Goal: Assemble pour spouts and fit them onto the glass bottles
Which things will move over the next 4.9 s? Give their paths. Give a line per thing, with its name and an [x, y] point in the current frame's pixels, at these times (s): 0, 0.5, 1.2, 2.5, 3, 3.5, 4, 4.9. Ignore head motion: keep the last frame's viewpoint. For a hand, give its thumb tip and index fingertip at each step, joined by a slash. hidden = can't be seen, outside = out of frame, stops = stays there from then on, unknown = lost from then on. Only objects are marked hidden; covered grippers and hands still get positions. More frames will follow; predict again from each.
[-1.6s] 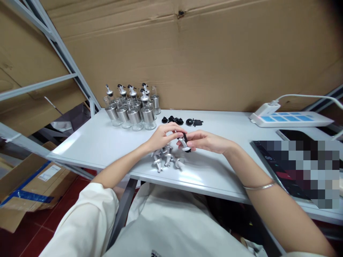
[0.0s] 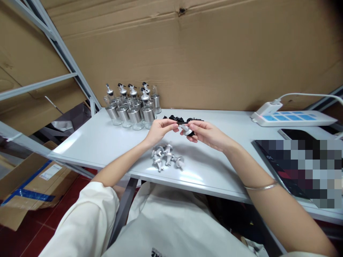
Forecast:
silver pour spout with black lever and stopper: [186, 130] [186, 131] [186, 131] [190, 137] [191, 136] [190, 134] [188, 134] [182, 129]
left hand: [180, 125]/[178, 125] [181, 126]/[176, 128] [181, 128]/[176, 128] [186, 137]/[180, 138] [186, 135]/[180, 137] [185, 131]/[181, 135] [187, 133]/[184, 140] [178, 122]/[172, 131]
right hand: [189, 125]/[187, 130] [188, 126]/[185, 130] [187, 128]/[184, 132] [184, 130]/[187, 139] [185, 129]/[187, 138] [188, 126]/[191, 136] [188, 128]/[191, 138] [181, 135]/[182, 129]

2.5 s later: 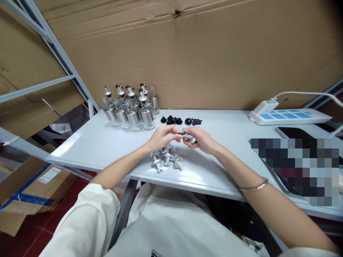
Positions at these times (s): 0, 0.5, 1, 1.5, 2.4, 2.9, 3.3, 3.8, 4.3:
silver pour spout with black lever and stopper: [188, 137] [189, 136] [188, 134] [187, 135] [181, 130] [181, 126] [182, 123] [181, 123] [184, 121]
left hand: [184, 137]/[178, 139] [184, 136]/[178, 138] [183, 131]/[179, 135] [184, 134]/[182, 140] [176, 123]/[171, 132] [180, 129]/[174, 125] [181, 134]/[177, 124] [180, 133]/[178, 124] [174, 127]/[169, 111]
right hand: [182, 131]/[185, 139] [183, 129]/[186, 138] [186, 127]/[189, 137] [186, 128]/[189, 139] [179, 135]/[180, 129] [182, 130]/[183, 127] [186, 126]/[186, 122] [188, 119]/[188, 117] [184, 125]/[185, 120]

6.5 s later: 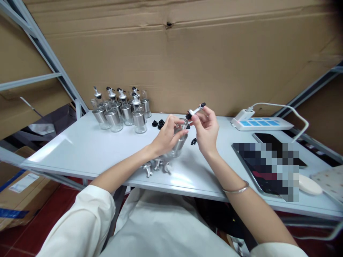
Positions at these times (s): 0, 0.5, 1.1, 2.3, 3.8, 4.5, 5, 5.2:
silver pour spout with black lever and stopper: [195, 112] [195, 114] [186, 116] [184, 118] [182, 124] [179, 120] [137, 97] [128, 94]
glass bottle with steel sleeve: [178, 140] [176, 142] [177, 144] [176, 145] [176, 147] [173, 142] [139, 116] [128, 115]
left hand: [187, 132]/[183, 124] [185, 133]/[178, 120] [184, 134]/[183, 116] [182, 134]/[183, 116] [180, 135]/[177, 128] [179, 130]/[175, 121] [141, 107]/[134, 95] [130, 103]/[124, 94]
right hand: [192, 117]/[199, 107] [194, 120]/[206, 105] [189, 123]/[190, 116] [180, 131]/[183, 118] [180, 133]/[179, 129] [179, 133]/[177, 120] stops

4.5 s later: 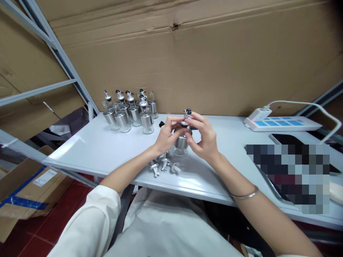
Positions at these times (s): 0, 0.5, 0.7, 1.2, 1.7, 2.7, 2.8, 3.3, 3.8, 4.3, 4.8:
silver pour spout with black lever and stopper: [186, 120] [145, 99] [136, 96] [128, 103] stops
glass bottle with steel sleeve: [181, 142] [146, 117] [136, 116] [134, 121] stops
bare silver pour spout: hidden hidden hidden [164, 153] [164, 153] [164, 153] [164, 153] [169, 146] [174, 129] [178, 138] [182, 137]
left hand: [187, 130]/[182, 121] [149, 109]/[141, 96] [138, 104]/[132, 97] [131, 107]/[126, 103] [132, 108]/[125, 102] [172, 148]/[168, 149] [170, 151]/[168, 150] [172, 142]/[170, 141] [172, 129]/[166, 127] [179, 146]/[169, 135] [186, 149]/[189, 139]
right hand: [186, 134]/[184, 121] [186, 133]/[184, 120] [185, 134]/[183, 121] [186, 132]/[187, 118] [185, 131]/[181, 124] [176, 152]/[174, 151] [174, 154]/[176, 154] [177, 151]/[178, 151] [179, 134]/[180, 137] [184, 129]/[184, 135] [186, 127]/[188, 136]

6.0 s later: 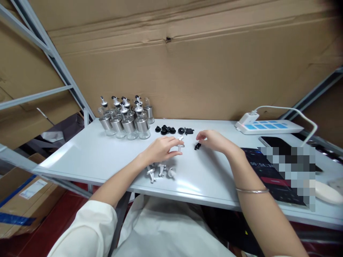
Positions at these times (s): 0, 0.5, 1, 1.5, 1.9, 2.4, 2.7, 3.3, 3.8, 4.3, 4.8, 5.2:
small black spout cap: [198, 146] [198, 146] [197, 142] [185, 131] [187, 132] [183, 134] [183, 133] [185, 131] [185, 131] [183, 132] [183, 133] [184, 130]
left hand: [183, 154]/[183, 146] [183, 154]/[182, 147] [182, 153]/[182, 146] [181, 153]/[182, 145] [182, 152]/[182, 145] [181, 148]/[182, 140] [181, 148]/[182, 141] [181, 149]/[182, 141] [181, 149]/[182, 140] stops
right hand: [201, 141]/[197, 142] [198, 143]/[199, 145] [200, 141]/[196, 142] [185, 134]/[183, 132] [188, 129]/[183, 129] [184, 133]/[178, 129] [183, 133]/[178, 130] [184, 132]/[186, 130] [185, 131]/[189, 131] [183, 132]/[187, 132] [183, 135]/[187, 134] [186, 130]/[182, 130]

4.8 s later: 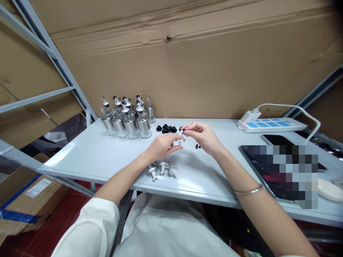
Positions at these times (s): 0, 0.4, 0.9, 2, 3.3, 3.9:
left hand: [183, 148]/[183, 139] [182, 146]/[182, 137] [183, 149]/[184, 140] [183, 149]/[184, 139] [182, 150]/[183, 142] [180, 147]/[181, 132]
right hand: [184, 133]/[188, 132] [187, 129]/[182, 129] [188, 133]/[185, 131] [186, 128]/[188, 131] [184, 131]/[192, 138] [184, 129]/[190, 137]

